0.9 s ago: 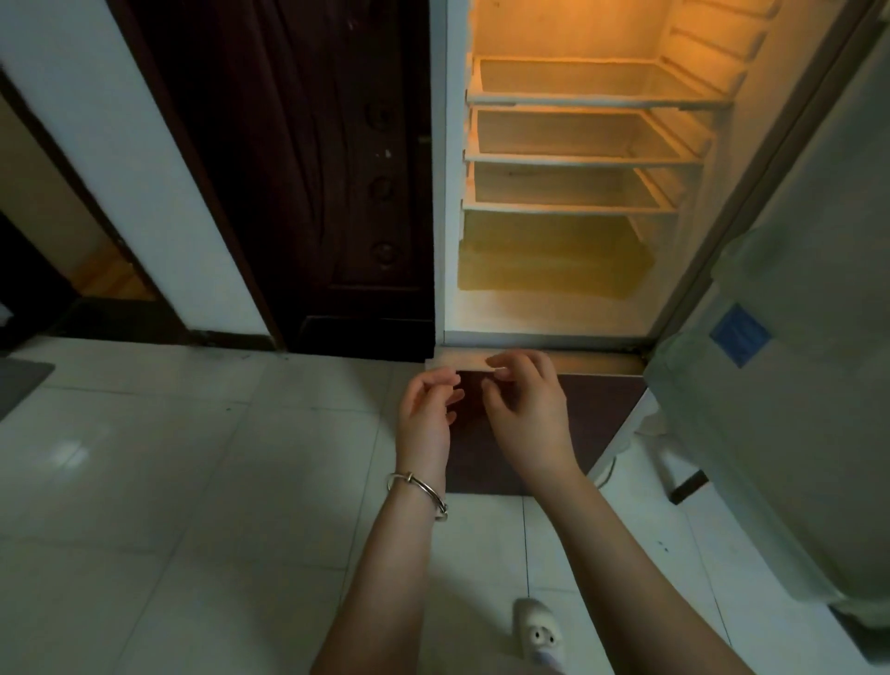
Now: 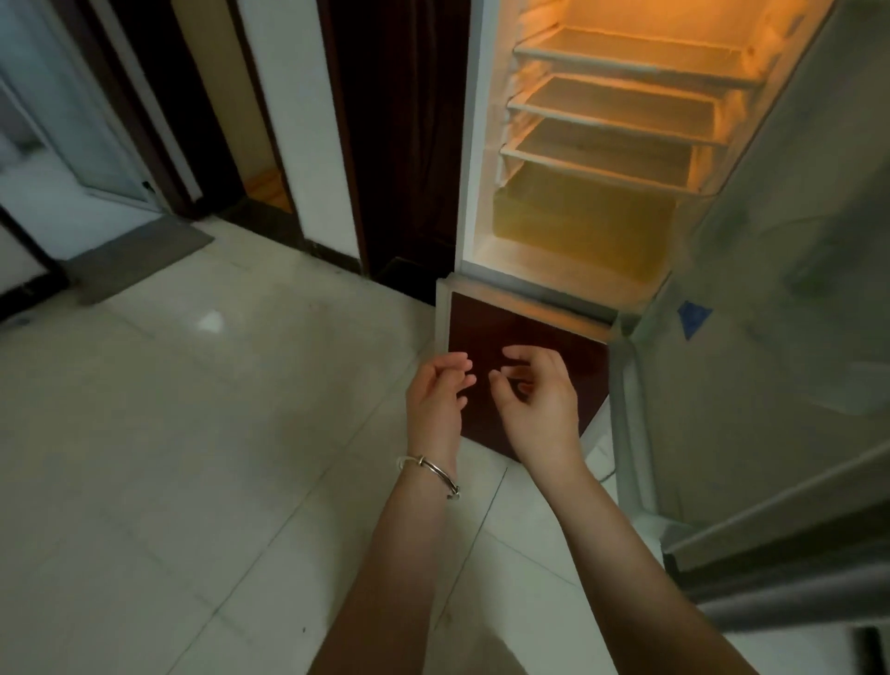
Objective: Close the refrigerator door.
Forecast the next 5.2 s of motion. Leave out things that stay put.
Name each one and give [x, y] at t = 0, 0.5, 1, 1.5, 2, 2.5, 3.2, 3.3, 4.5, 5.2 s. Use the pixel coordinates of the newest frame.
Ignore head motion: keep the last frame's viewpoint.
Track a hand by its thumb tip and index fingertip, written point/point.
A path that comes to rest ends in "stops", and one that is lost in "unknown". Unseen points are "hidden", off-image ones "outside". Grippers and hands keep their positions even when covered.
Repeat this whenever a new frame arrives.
dark red upper refrigerator door: [779, 341] [779, 341] [779, 341] [779, 341] [779, 341] [765, 262] [696, 224] [683, 220] [552, 162] [564, 157]
left hand: [459, 373]/[472, 358] [438, 544]/[455, 515] outside outside outside outside [733, 635]/[772, 619] [668, 611]/[702, 595] [403, 310]/[416, 292] [369, 212]/[376, 199]
right hand: [495, 372]/[500, 349] [477, 515]/[485, 487] outside outside outside outside [748, 597]/[750, 501] [694, 571]/[706, 487] [432, 309]/[431, 250] [416, 214]/[428, 166]

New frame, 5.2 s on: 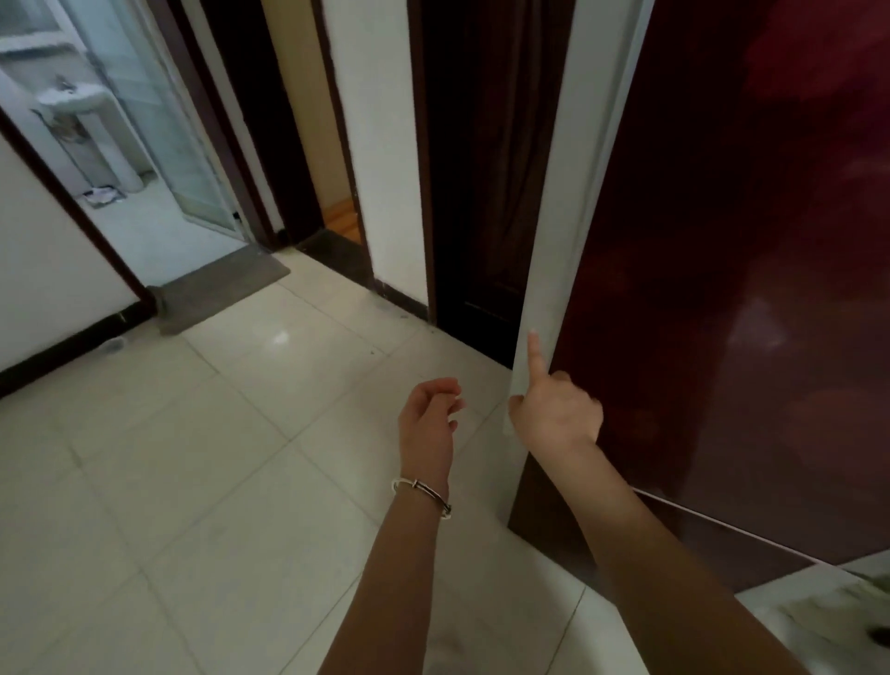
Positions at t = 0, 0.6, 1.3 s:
dark red upper refrigerator door: [723, 271] [733, 241] [757, 256]
left hand: [449, 397]/[462, 383] [485, 304]/[495, 294] [498, 308]/[511, 299]
right hand: [515, 383]/[539, 317] [541, 327]/[565, 268] [535, 327]/[572, 280]

